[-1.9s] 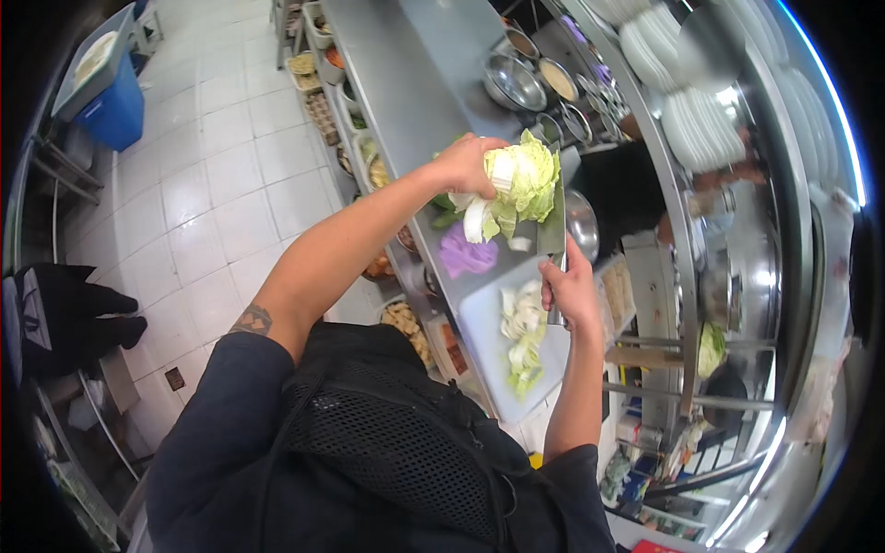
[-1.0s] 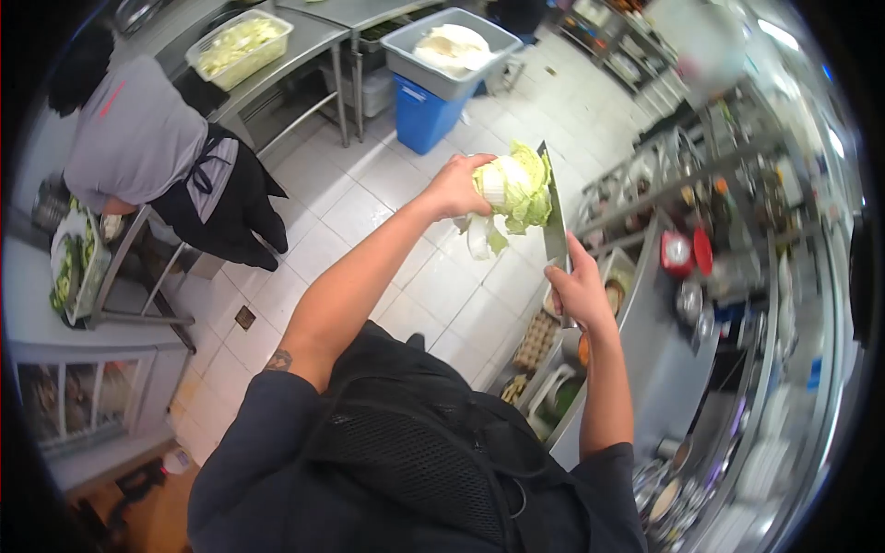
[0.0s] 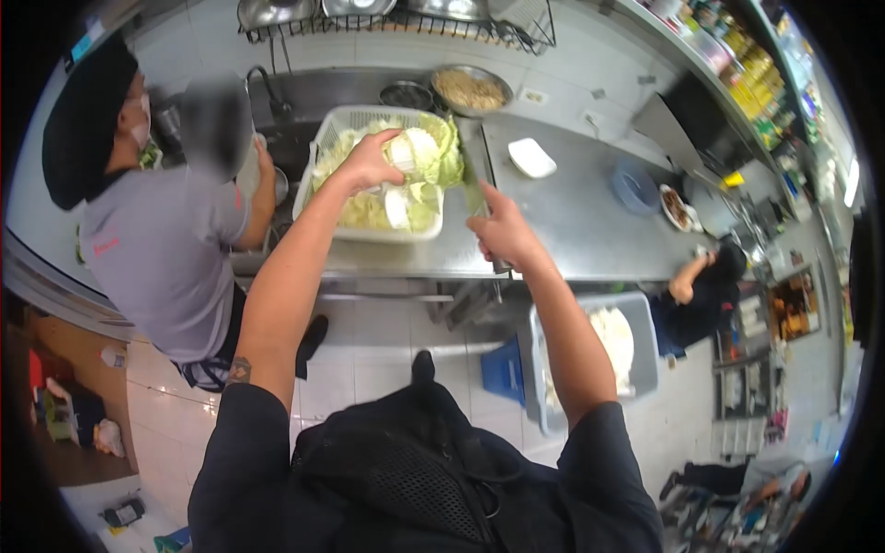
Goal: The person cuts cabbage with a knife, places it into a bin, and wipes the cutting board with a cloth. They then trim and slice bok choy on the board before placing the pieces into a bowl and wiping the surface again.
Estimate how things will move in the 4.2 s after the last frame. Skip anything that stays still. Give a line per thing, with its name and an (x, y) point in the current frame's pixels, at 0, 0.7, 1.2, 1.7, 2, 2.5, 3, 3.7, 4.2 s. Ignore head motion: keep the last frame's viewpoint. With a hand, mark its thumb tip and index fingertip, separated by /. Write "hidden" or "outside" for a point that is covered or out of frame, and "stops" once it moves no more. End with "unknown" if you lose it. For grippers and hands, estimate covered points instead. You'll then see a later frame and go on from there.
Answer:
steel cleaver: (477, 173) (479, 133) (495, 340) (357, 450) (302, 485) outside hidden hidden hidden
bunch of cut cabbage leaves: (426, 156) (392, 155) stops
left hand: (400, 175)/(404, 130) (346, 155)/(364, 120) (369, 452)/(359, 443) outside outside outside unknown
right hand: (470, 218)/(471, 182) (482, 172)/(479, 155) (500, 381)/(498, 369) (437, 441)/(438, 435) (322, 486)/(319, 481) outside unknown

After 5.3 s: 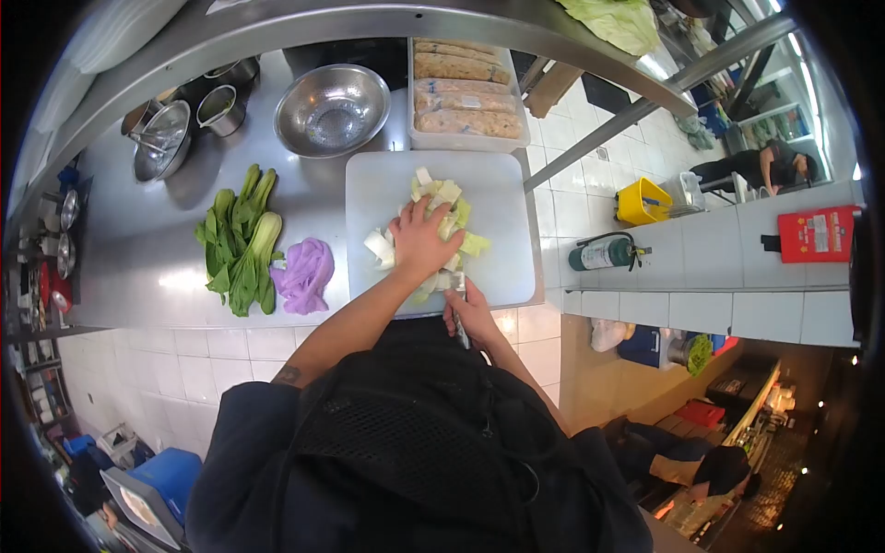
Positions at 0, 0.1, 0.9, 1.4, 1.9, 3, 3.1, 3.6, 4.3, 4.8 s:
steel cleaver: (458, 283) (451, 280) (461, 280) (305, 372) (195, 478) outside outside outside (158, 507) (188, 443)
pile of chopped cabbage pieces: (434, 232) (431, 224) (456, 209) (277, 293) (163, 431) outside outside outside stops
left hand: (461, 232)/(448, 201) (451, 226)/(442, 202) (470, 222)/(458, 199) (274, 313)/(253, 298) (161, 450)/(152, 447) outside outside outside (144, 517)/(139, 515) (207, 454)/(205, 447)
right hand: (446, 288)/(444, 280) (441, 288)/(438, 278) (454, 293)/(452, 281) (308, 381)/(306, 371) (199, 483)/(198, 477) outside outside outside (175, 521)/(171, 511) (194, 469)/(196, 455)

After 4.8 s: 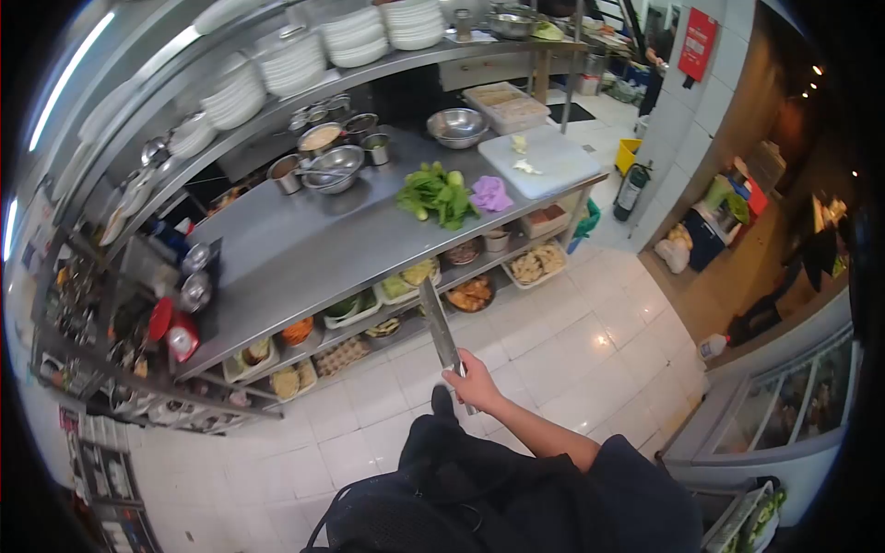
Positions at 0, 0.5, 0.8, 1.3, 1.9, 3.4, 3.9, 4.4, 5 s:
steel cleaver: (438, 325) (561, 210) (570, 183) (555, 166) (558, 180) hidden outside (392, 501) (539, 304)
left hand: (399, 485)/(392, 482) (496, 232)/(494, 230) (524, 149)/(517, 139) (532, 165)/(524, 159) (540, 166)/(528, 153) unknown
right hand: (443, 372)/(443, 354) (560, 245)/(558, 245) (575, 212)/(572, 214) (572, 192)/(567, 196) (565, 193)/(560, 195) unknown

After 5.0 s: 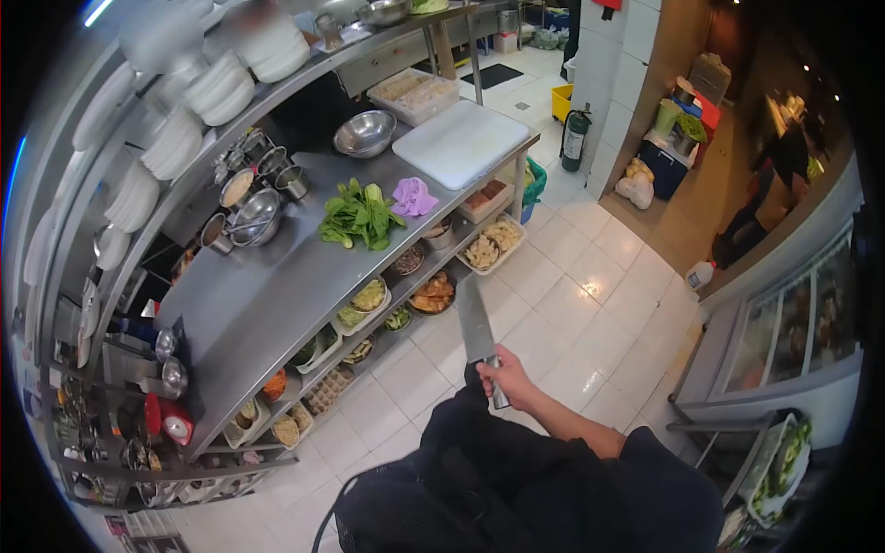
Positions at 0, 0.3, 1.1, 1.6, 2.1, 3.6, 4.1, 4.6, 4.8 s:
steel cleaver: (476, 321) (536, 217) (545, 116) (546, 90) (553, 73) (457, 130) stops
purple cloth: (412, 198) (411, 195) (489, 137) (507, 93) (500, 94) (411, 190) stops
left hand: (403, 452)/(397, 449) (420, 204)/(413, 196) (496, 126)/(490, 123) (511, 89)/(511, 83) (506, 93)/(505, 88) (424, 248)/(422, 238) (242, 435)/(237, 433) (297, 475)/(296, 480) (268, 466)/(266, 472)
right hand: (478, 364)/(480, 356) (530, 254)/(535, 248) (548, 124)/(548, 123) (565, 99)/(560, 100) (561, 84)/(559, 84) (421, 172)/(417, 163) (215, 343)/(219, 339) (180, 366)/(179, 357) (165, 361)/(162, 356)

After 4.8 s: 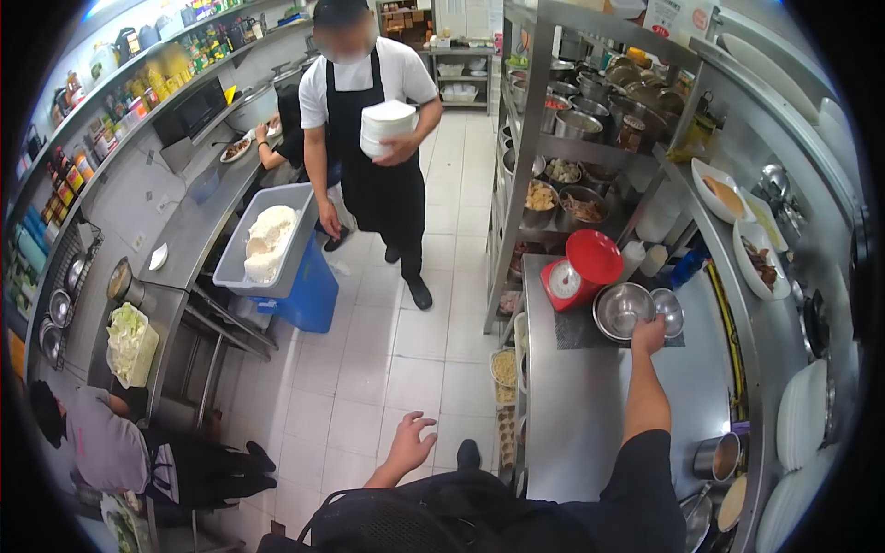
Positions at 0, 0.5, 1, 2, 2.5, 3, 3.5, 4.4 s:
small steel bowl: (624, 311) (609, 463) outside stops
left hand: (434, 433)/(432, 419) (436, 491)/(442, 479) outside unknown
right hand: (648, 317)/(655, 314) (643, 454)/(656, 446) unknown

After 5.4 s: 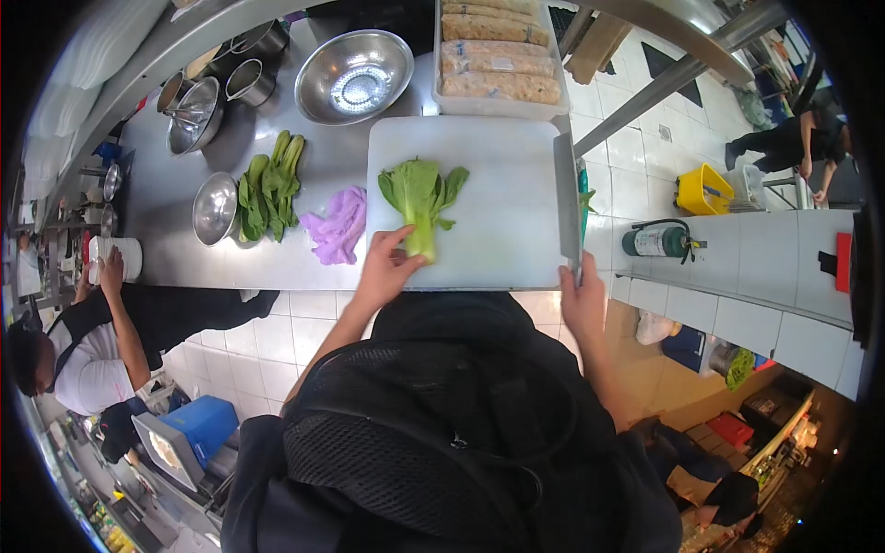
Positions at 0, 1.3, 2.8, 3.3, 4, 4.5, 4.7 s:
steel cleaver: (567, 205) (446, 200) (426, 223) (428, 215) (549, 207) (541, 210) (521, 198)
bok choy head: (419, 205) (427, 192) (411, 212) (411, 217) (406, 226) (405, 211) (405, 211)
left hand: (418, 255)/(412, 224) (433, 237)/(440, 215) (422, 248)/(427, 234) (420, 250)/(428, 236) (399, 255)/(411, 244) (480, 203)/(491, 197) (483, 208)/(493, 199)
right hand: (564, 266)/(576, 246) (466, 247)/(480, 239) (458, 275)/(469, 264) (457, 258)/(467, 249) (542, 259)/(552, 261) (536, 264)/(550, 259) (522, 257)/(536, 253)

